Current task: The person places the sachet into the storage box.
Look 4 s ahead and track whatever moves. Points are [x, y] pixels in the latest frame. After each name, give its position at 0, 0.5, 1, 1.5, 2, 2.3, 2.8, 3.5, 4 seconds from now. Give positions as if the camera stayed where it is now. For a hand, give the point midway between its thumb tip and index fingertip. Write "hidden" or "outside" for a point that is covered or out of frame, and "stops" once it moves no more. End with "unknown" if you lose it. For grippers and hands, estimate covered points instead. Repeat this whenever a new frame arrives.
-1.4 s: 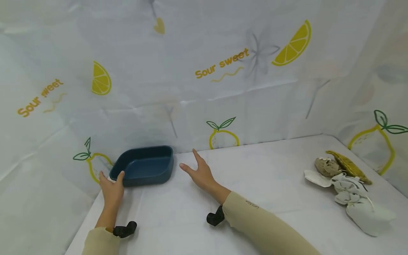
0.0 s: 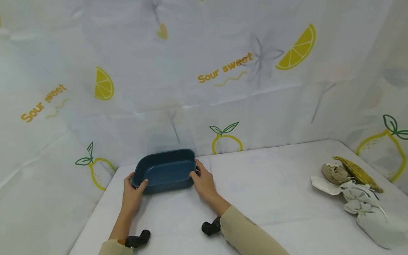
dark blue storage box: [165, 171] [179, 170] [195, 167] [210, 165] [225, 163] [231, 162] stops
left hand: [143, 176] [158, 172] [174, 170] [191, 167] [205, 164] [214, 164] unknown
right hand: [198, 165] [213, 164] [229, 162] [245, 159] [261, 158] [269, 158] [268, 155] [335, 140] [368, 141]

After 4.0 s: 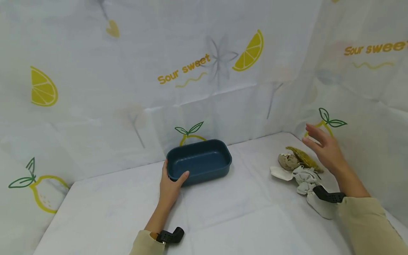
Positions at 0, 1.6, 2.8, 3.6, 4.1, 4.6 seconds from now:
yellow sachet packet: [305, 159] hidden [279, 152] [230, 144] [211, 150] [207, 158]

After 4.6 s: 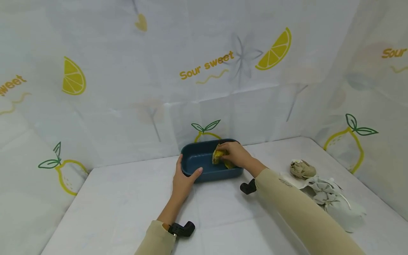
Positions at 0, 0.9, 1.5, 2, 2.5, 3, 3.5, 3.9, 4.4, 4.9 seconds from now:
beige sachet with flower: [303, 169] [303, 169] [303, 169] [303, 169] [298, 167] [295, 165] [292, 158] [284, 154] [261, 149] [235, 141]
right hand: [223, 154] [228, 153] [264, 144] [287, 144] [292, 157] [292, 166] [289, 159] [281, 156] [259, 150] [234, 144]

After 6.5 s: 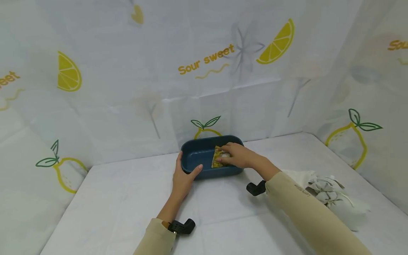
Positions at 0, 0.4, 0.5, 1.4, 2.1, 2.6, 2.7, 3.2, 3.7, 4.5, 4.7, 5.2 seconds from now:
beige sachet with flower: [225, 155] [234, 157] stops
pale green drawstring sachet: [348, 208] [348, 208] [348, 208] [348, 208] [327, 192] [321, 174] [322, 174] [328, 172] [319, 158] [226, 142] [212, 147] [206, 159]
right hand: [224, 155] [261, 155] [274, 159] [336, 195] [322, 183] [320, 168] [322, 168] [327, 166] [314, 152] [225, 140] [212, 145] [206, 161]

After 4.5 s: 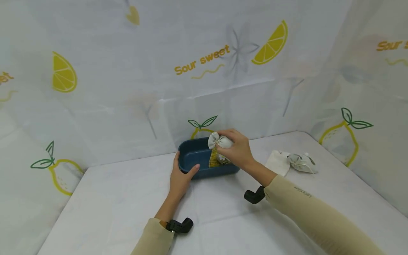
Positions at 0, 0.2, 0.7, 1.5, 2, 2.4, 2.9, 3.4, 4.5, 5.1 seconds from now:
pale green drawstring sachet: [222, 142] [209, 147] [204, 159] [212, 160] stops
white drawstring sachet: [302, 163] [302, 163] [302, 163] [302, 163] [302, 163] [302, 163] [302, 163] [298, 159] [300, 147] [256, 135]
right hand: [222, 140] [209, 145] [203, 161] [238, 144] [286, 141] [298, 143] [305, 148] [300, 154] [298, 143] [254, 132]

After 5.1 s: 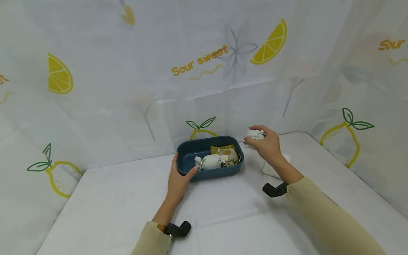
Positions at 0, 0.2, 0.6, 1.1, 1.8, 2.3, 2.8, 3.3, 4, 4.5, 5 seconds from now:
white drawstring sachet: [254, 136] [242, 135] [221, 137] [212, 145] [214, 148] stops
flat white sachet: [274, 167] [274, 167] [274, 167] [274, 167] [274, 167] [274, 167] [274, 167] [272, 164] [270, 167] [270, 165] [249, 154]
right hand: [253, 133] [241, 133] [220, 134] [212, 145] [230, 135] [267, 145] [281, 149] [274, 160] [270, 166] [271, 163] [252, 155]

